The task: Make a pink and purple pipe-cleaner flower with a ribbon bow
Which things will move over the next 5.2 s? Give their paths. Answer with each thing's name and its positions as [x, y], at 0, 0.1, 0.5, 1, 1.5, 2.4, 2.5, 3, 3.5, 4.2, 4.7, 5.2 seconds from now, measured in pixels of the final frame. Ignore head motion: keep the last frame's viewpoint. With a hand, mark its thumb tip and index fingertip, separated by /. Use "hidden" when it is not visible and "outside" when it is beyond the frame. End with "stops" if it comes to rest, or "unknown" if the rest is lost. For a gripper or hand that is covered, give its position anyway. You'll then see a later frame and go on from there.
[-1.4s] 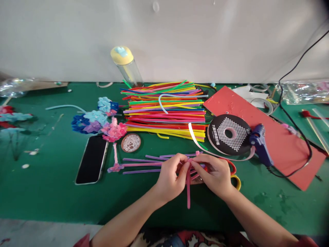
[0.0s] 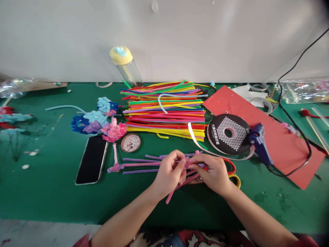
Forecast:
pink pipe cleaner with coiled end: [183, 169] [183, 170] [184, 170] [184, 170] [190, 158] [189, 158] [189, 155] [190, 158] [190, 164] [187, 153] stops
left hand: [189, 157]/[184, 164] [190, 157]/[184, 164] [191, 159]/[186, 166] [192, 158]/[186, 165] [192, 158]/[190, 161] [183, 157]/[188, 159] [181, 156]/[187, 156] [187, 159]/[191, 158] [187, 162]/[189, 172] [184, 158]/[187, 149] [178, 155]/[185, 151] [178, 157]/[185, 155]
right hand: [189, 164]/[188, 164] [189, 164]/[189, 165] [191, 166]/[189, 169] [193, 162]/[190, 169] [194, 157]/[191, 151] [193, 157]/[193, 160] [195, 153]/[194, 154] [193, 156]/[192, 156] [190, 165]/[193, 161] [200, 154]/[193, 155] [193, 175]/[190, 173] [191, 175]/[189, 179]

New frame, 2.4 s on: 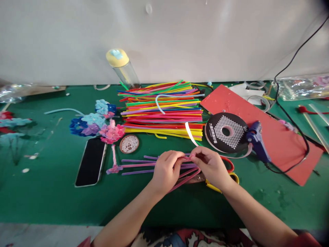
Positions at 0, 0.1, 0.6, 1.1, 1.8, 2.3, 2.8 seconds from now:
left hand: [180, 157]/[186, 159] [179, 156]/[185, 156] [184, 158]/[189, 158] [184, 162]/[187, 171] [181, 158]/[184, 149] [176, 155]/[183, 151] [175, 156]/[183, 155]
right hand: [190, 156]/[190, 159] [193, 153]/[191, 153] [191, 155]/[190, 155] [187, 165]/[191, 161] [198, 153]/[191, 155] [191, 174]/[189, 172] [189, 175]/[188, 178]

